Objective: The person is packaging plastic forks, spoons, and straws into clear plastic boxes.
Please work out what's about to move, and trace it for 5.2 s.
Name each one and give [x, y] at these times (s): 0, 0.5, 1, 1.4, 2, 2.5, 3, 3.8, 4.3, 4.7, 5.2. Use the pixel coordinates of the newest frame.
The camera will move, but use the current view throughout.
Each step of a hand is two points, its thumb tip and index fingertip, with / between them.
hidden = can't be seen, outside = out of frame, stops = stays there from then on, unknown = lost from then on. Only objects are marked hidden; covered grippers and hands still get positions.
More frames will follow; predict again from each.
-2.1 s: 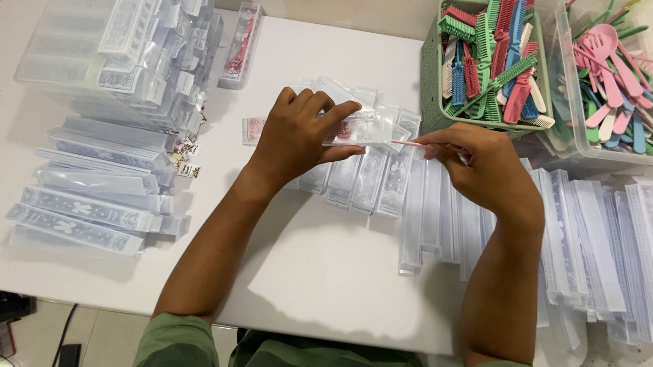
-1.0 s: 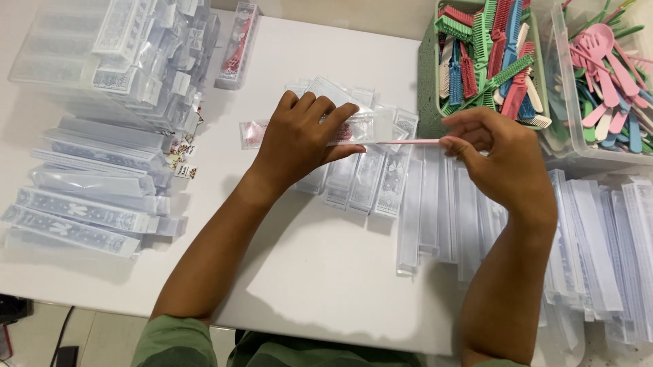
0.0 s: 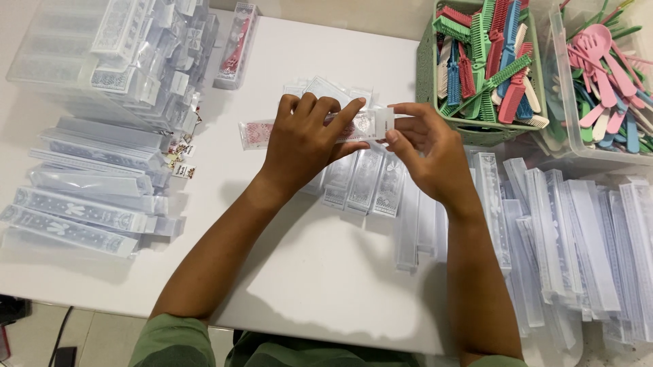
clear plastic box with pink cutlery: [316, 129] [357, 109] [352, 105] [343, 97] [347, 97] [345, 98] [348, 99] [351, 114] [350, 107] [349, 112] [358, 114]
pink straw: hidden hidden hidden [599, 64] [566, 68] [504, 120] [485, 121] [462, 131] [408, 117] [359, 125] hidden
left hand: [368, 148]/[360, 97] [354, 133]/[350, 86] [348, 126]/[342, 79] [343, 121]/[333, 76] [346, 121]/[336, 75] [345, 121]/[335, 77] [348, 124]/[340, 79] [350, 137]/[352, 92] [351, 130]/[349, 86] [352, 133]/[353, 91] [356, 143]/[356, 92]
right hand: [391, 133]/[394, 110] [417, 111]/[421, 109] [457, 100]/[431, 108] [592, 77]/[610, 57] [641, 92]/[626, 77] [536, 92]/[548, 65] [451, 107]/[448, 108] [425, 136]/[431, 129] [461, 110]/[471, 101] [436, 126]/[442, 85] [427, 126]/[444, 82]

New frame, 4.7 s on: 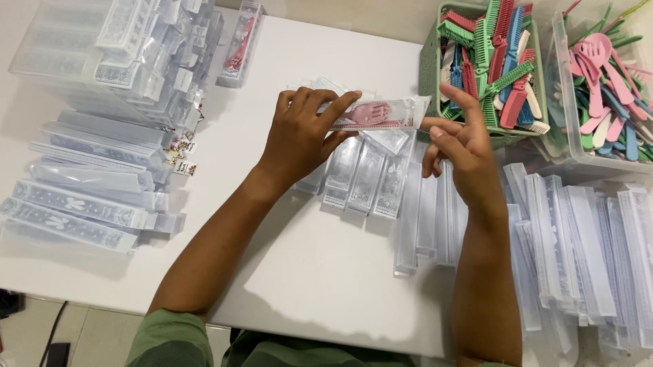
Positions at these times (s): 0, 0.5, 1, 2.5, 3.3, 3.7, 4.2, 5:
clear plastic box with pink cutlery: [353, 113] [362, 116] [363, 119] [363, 124] [362, 125] [361, 121] [362, 126] [358, 128]
left hand: [356, 134]/[358, 92] [359, 145]/[361, 93] [362, 151]/[363, 98] [359, 150]/[368, 102] [358, 150]/[368, 103] [357, 148]/[364, 99] [353, 152]/[370, 103] [348, 143]/[369, 110]
right hand: [440, 129]/[447, 88] [431, 129]/[449, 85] [436, 144]/[448, 91] [428, 132]/[448, 104] [420, 124]/[450, 94] [425, 134]/[466, 100] [423, 133]/[460, 104] [415, 157]/[413, 130]

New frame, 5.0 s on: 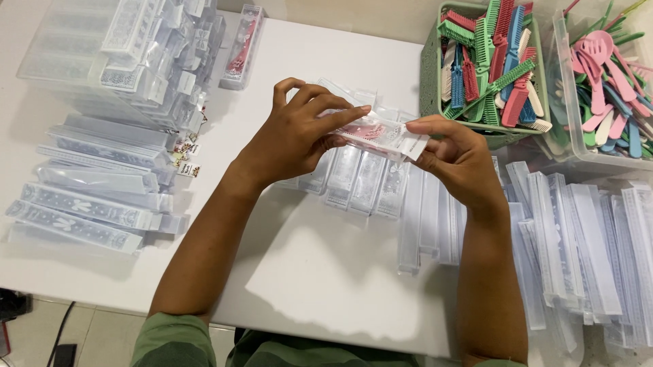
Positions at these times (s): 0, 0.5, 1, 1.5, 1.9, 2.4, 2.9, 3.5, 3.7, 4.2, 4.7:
clear plastic box with pink cutlery: [357, 127] [368, 122] [389, 57] [398, 55] [285, 45] [261, 48] stops
clear patterned plastic box: hidden hidden hidden [359, 113] [359, 113] [360, 116] [366, 107] [347, 115] [348, 118] [340, 117] [334, 121]
left hand: [347, 142]/[368, 109] [355, 136]/[368, 95] [377, 146]/[385, 122] [359, 134]/[369, 118] [268, 84]/[266, 77] [259, 93]/[260, 75] [258, 93]/[254, 70] [354, 129]/[348, 96] [352, 129]/[344, 100] [348, 122]/[333, 112] [321, 107]/[323, 111]
right hand: [414, 155]/[412, 129] [406, 153]/[406, 136] [386, 147]/[390, 126] [378, 140]/[384, 129] [377, 155]/[399, 115] [385, 154]/[396, 122] [392, 143]/[406, 112] [400, 141]/[416, 101] [411, 134]/[421, 98] [417, 118]/[432, 119] [413, 131]/[422, 123]

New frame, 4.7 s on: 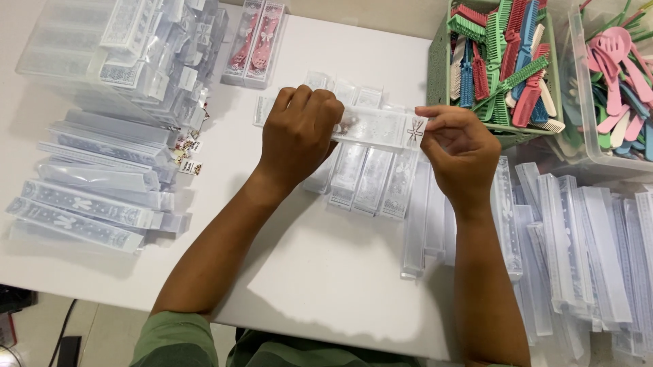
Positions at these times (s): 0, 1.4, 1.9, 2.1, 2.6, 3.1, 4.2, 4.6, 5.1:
clear patterned plastic box: [341, 122] [351, 130] [351, 130] [343, 127] [339, 127] [349, 135] [335, 117] [330, 117] [330, 115]
left hand: [327, 107]/[329, 111] [370, 157]/[373, 110] [368, 160]/[374, 113] [367, 152]/[372, 106] [363, 151]/[371, 106] [364, 166]/[381, 117] [356, 143]/[360, 96] [355, 139]/[356, 94] [355, 138]/[355, 92]
right hand: [421, 133]/[431, 125] [404, 161]/[425, 129] [399, 163]/[425, 135] [420, 143]/[426, 128] [416, 134]/[423, 120] [418, 144]/[423, 115] unknown

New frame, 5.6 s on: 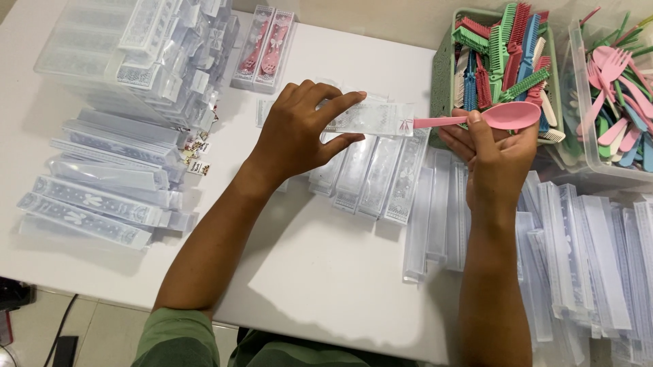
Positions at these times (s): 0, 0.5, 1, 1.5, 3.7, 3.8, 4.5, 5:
clear patterned plastic box: [336, 116] [336, 119] [339, 123] [349, 134] [337, 121] stops
pink plastic spoon: [469, 119] [451, 125] [371, 132] [341, 134] [333, 121] stops
pink plastic fork: [603, 91] [603, 91] [603, 91] [603, 91] hidden [611, 51] [467, 117] [435, 127]
left hand: [360, 140]/[361, 95] [361, 141]/[362, 98] [361, 144]/[366, 101] [368, 153]/[378, 115] [358, 142]/[363, 103] stops
right hand: [480, 113]/[505, 99] [477, 114]/[481, 107] [425, 134]/[433, 128] [432, 131]/[397, 120] unknown

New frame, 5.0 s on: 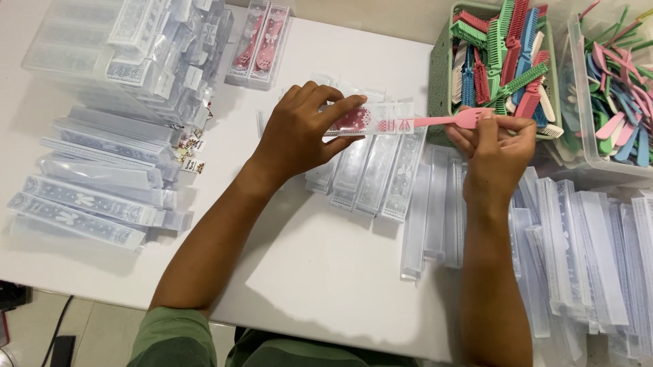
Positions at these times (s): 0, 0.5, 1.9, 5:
pink plastic fork: [434, 121] [380, 127] [337, 119] [342, 123]
right hand: [491, 109]/[502, 116] [423, 127]/[432, 126] [463, 118]/[446, 110] unknown

